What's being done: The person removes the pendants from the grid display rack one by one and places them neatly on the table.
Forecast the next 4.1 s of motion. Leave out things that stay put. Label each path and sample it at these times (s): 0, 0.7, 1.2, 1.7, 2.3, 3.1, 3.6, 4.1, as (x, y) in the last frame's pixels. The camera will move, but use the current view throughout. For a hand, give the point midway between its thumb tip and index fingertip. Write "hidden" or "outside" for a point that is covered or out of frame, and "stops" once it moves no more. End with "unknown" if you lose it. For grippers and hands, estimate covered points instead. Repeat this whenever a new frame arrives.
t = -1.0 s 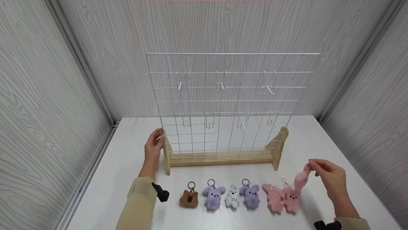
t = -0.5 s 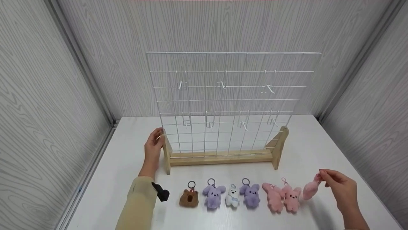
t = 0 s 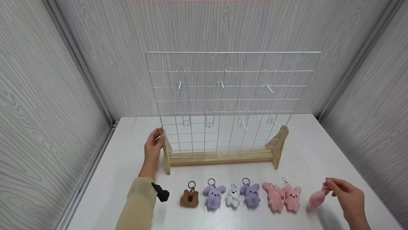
pink plush bunny keychain: (317, 198) (314, 198) (313, 196) (309, 195) (308, 194) (306, 193) (305, 193) (307, 197)
right hand: (323, 176) (320, 178) (314, 174) (309, 170) (307, 167) (306, 168) (302, 172) (300, 181)

